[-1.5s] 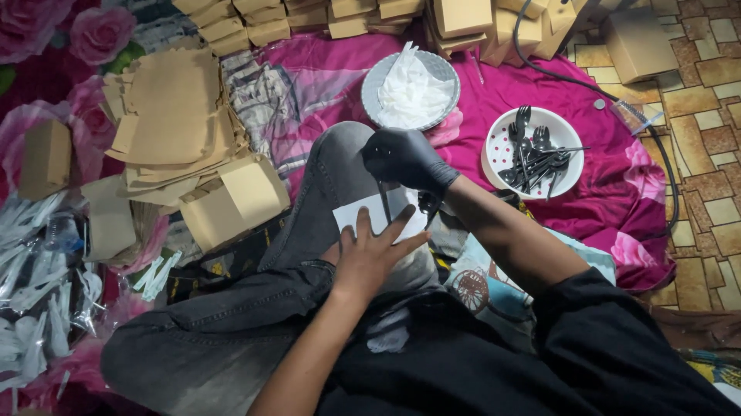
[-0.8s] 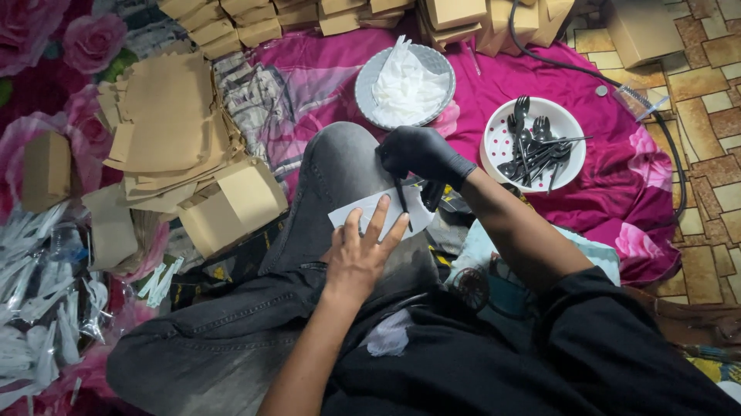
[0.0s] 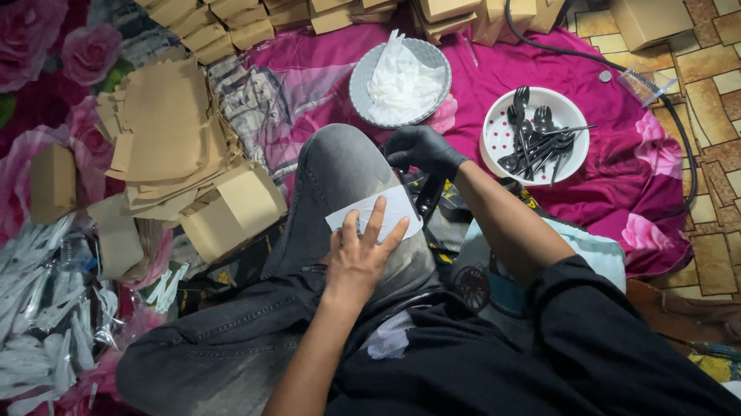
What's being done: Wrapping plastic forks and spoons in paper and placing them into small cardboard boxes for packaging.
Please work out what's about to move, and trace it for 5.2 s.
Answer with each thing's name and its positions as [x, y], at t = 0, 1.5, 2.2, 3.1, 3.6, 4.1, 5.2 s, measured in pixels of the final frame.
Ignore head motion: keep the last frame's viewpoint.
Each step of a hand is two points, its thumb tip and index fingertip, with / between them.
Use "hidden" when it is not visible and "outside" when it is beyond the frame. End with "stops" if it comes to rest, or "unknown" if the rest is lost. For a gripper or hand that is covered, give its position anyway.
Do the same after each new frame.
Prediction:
black plastic fork: [404, 183] [376, 222] [398, 214] [390, 218] stops
left hand: [371, 239]/[406, 222] [360, 247]/[363, 205] [378, 234]/[377, 216] [323, 240]/[307, 222] [339, 230]/[334, 238] [339, 233]/[334, 240] [358, 255]/[340, 214]
right hand: [384, 164]/[384, 150] [362, 225]/[359, 190] [415, 213]/[407, 197] [424, 212]/[418, 208] [428, 209]/[417, 204] stops

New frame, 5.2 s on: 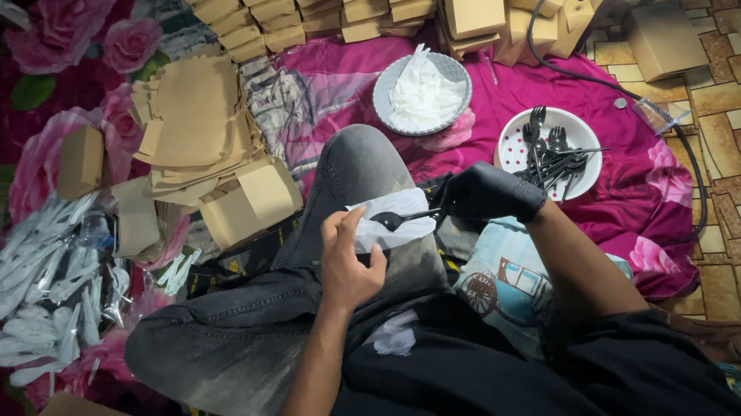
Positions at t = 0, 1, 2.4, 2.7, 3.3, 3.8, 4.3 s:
left hand: [375, 246]/[362, 205] [364, 236]/[353, 230] [385, 222]/[381, 218] [381, 230]/[344, 212] [375, 227]/[358, 231] [368, 226]/[354, 227] [369, 227]/[354, 226]
right hand: [446, 214]/[436, 207] [443, 213]/[435, 208] [442, 217]/[435, 211] [442, 216]/[435, 211] [437, 201]/[429, 188] [436, 200]/[425, 188] [423, 202]/[424, 195]

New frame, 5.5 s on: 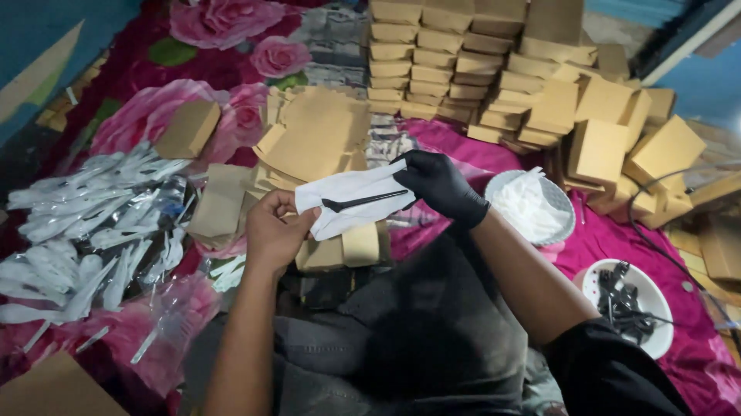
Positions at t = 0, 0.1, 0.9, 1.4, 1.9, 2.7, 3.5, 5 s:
white paper napkin: [355, 199] [344, 191] [318, 196] [323, 202] [327, 202] [323, 192] [320, 186] [315, 193]
black plastic fork: [362, 200] [351, 192] [313, 189] [321, 193] [325, 196] [308, 194] hidden hidden
left hand: [316, 209]/[303, 206] [305, 201]/[292, 201] [283, 194]/[274, 198] [287, 196]/[292, 189] [275, 197]/[297, 190] [308, 202]/[296, 187] [292, 191]/[292, 182] [288, 200]/[282, 195]
right hand: [394, 173]/[402, 175] [382, 167]/[389, 170] [346, 180]/[345, 169] [359, 184]/[354, 177] [366, 182]/[355, 180] [349, 193]/[350, 178] [342, 178]/[347, 170] [347, 182]/[346, 178]

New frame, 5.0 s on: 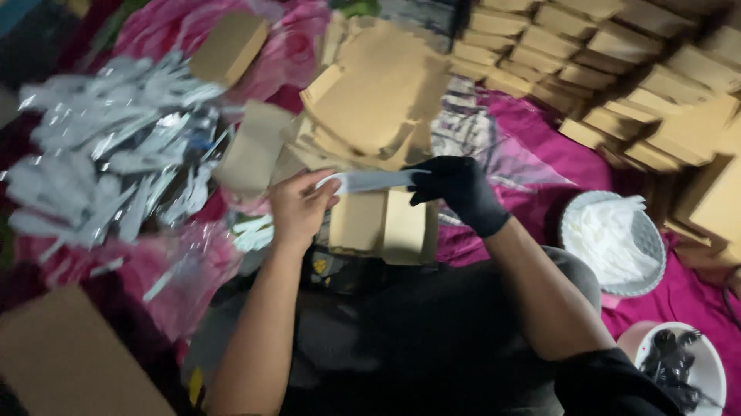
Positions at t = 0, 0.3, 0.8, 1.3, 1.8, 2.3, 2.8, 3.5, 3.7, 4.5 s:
white paper napkin: [370, 180] [369, 179] [374, 174] [392, 153] [398, 152] [431, 119] [439, 121] [422, 144] [381, 164] [405, 111]
left hand: [337, 181]/[331, 172] [335, 182]/[335, 168] [343, 183]/[309, 146] [162, 228]/[164, 238] [138, 216]/[141, 223] [39, 144]/[33, 134] [125, 168]/[112, 164] [136, 178]/[151, 184] [309, 183]/[310, 170] [382, 219]/[385, 212]
right hand: [413, 179]/[412, 171] [409, 177]/[412, 169] [406, 176]/[407, 168] [434, 162]/[433, 158] [442, 158]/[442, 151] [477, 140]/[480, 141] [491, 139]/[492, 146] [465, 150]/[465, 152] [428, 168]/[429, 171] [447, 133]/[447, 141]

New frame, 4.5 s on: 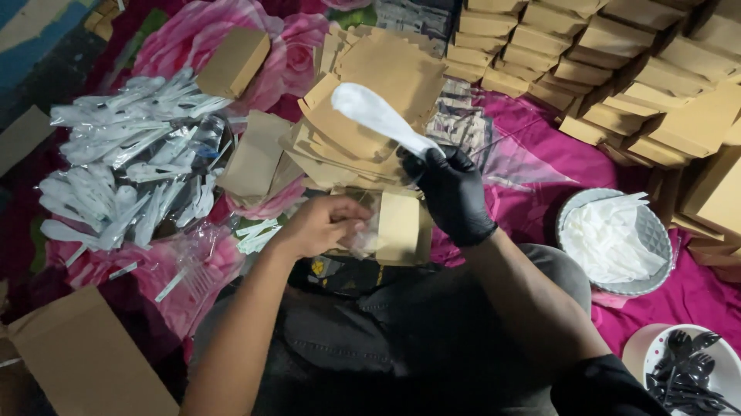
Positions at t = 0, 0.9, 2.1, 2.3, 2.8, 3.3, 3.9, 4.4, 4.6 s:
white paper napkin: [382, 118] [421, 96] [401, 108] [398, 109] [409, 104] [395, 122] [348, 177] [352, 167] [352, 165]
clear plastic sleeve: [364, 236] hidden hidden hidden [318, 182] [281, 163] [257, 156] [265, 153] [268, 153]
left hand: [365, 222]/[369, 215] [228, 258]/[228, 249] [402, 229]/[410, 221] [399, 223]/[404, 221] [333, 184]/[323, 189] [289, 170]/[263, 156] [262, 163]/[245, 171] [267, 166]/[254, 167] [272, 167]/[258, 164]
right hand: [424, 137]/[424, 144] [461, 126]/[458, 132] [443, 130]/[443, 139] [439, 129]/[440, 136] [448, 128]/[451, 135] [439, 138]/[438, 143] [388, 176]/[393, 170] [398, 168]/[400, 169] [398, 165]/[401, 168]

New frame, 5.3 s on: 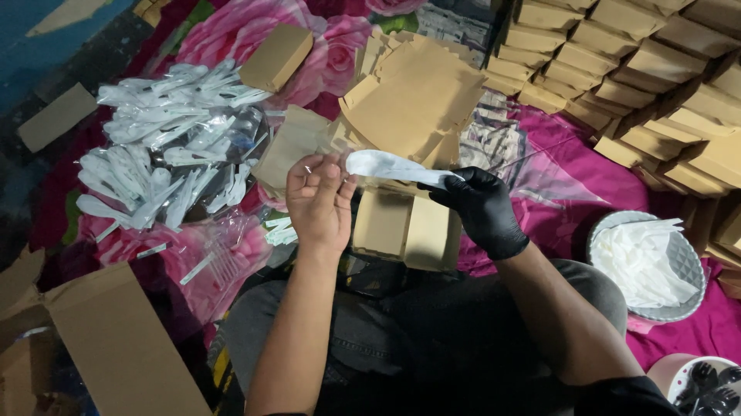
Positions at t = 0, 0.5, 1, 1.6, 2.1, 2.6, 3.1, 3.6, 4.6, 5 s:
white paper napkin: [397, 169] [395, 170] [386, 172] [369, 166] [364, 158] [366, 159] [364, 163] [291, 148] [97, 173] [132, 157]
clear plastic sleeve: [331, 153] [348, 163] [358, 165] [350, 155] [358, 155] [366, 159] [366, 164] [293, 149] [101, 173] [137, 158]
left hand: [332, 166]/[316, 158] [348, 170]/[334, 161] [386, 179]/[369, 166] [379, 181]/[364, 164] [402, 194]/[388, 172] [421, 203]/[408, 181] [418, 206]/[407, 186] [372, 181]/[351, 165] [183, 171]/[170, 170] [213, 165]/[195, 164]
right hand: [442, 174]/[446, 176] [439, 175]/[441, 178] [431, 184]/[433, 185] [414, 197]/[417, 192] [417, 199]/[429, 165] [419, 200]/[433, 164] [422, 204]/[432, 166] [379, 185]/[388, 139] [306, 216]/[305, 203] [322, 211]/[324, 205]

